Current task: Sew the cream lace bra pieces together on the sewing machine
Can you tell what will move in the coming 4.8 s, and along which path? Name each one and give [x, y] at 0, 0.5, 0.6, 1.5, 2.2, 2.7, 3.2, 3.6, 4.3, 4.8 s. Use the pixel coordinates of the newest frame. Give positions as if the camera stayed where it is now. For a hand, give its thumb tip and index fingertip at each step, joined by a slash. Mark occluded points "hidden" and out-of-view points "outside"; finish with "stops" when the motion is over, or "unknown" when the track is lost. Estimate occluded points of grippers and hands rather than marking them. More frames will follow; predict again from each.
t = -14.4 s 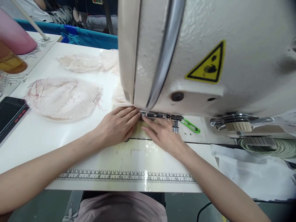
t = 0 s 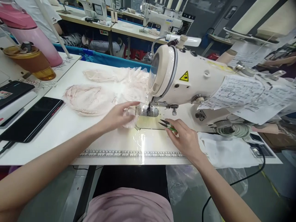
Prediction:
green thread snips: [170, 127] [148, 118] [146, 117] [146, 117] [157, 120] [164, 122] [183, 127] stops
cream lace bra piece: [136, 96] [136, 96] [136, 96] [136, 96] [136, 96] [136, 96] [140, 105] [139, 103] [125, 87] [132, 93]
small cream lace cup piece: [130, 118] [134, 126] [134, 125] [134, 125] [130, 127] [128, 128] [125, 135] stops
left hand: [135, 115]/[141, 103] [138, 127]/[144, 110] [139, 127]/[144, 110] [139, 126]/[143, 107] unknown
right hand: [168, 127]/[166, 120] [155, 120]/[148, 117] [155, 120]/[147, 117] [154, 120]/[147, 116] [154, 121]/[147, 118] [166, 124]/[165, 120] [156, 121]/[154, 123] [152, 116]/[151, 116] [148, 114]/[145, 115] [151, 114]/[151, 114]

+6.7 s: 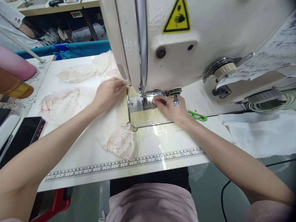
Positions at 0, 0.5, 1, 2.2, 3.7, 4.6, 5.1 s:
cream lace bra piece: [116, 75] [116, 80] [117, 87] [121, 90] [121, 91] [122, 98] [122, 98]
small cream lace cup piece: [120, 142] [120, 142] [120, 142] [120, 142] [120, 142] [120, 145] [123, 147]
left hand: [124, 86]/[127, 87] [129, 95]/[131, 97] [142, 98]/[140, 99] [138, 111]/[144, 104] [138, 111]/[145, 103] [123, 134]/[117, 129] [116, 145]/[118, 140]
right hand: [155, 99]/[154, 101] [155, 99]/[154, 100] [155, 99]/[154, 100] [153, 99]/[155, 102] [153, 98]/[158, 102] [158, 117]/[154, 118] [134, 135]/[128, 127]

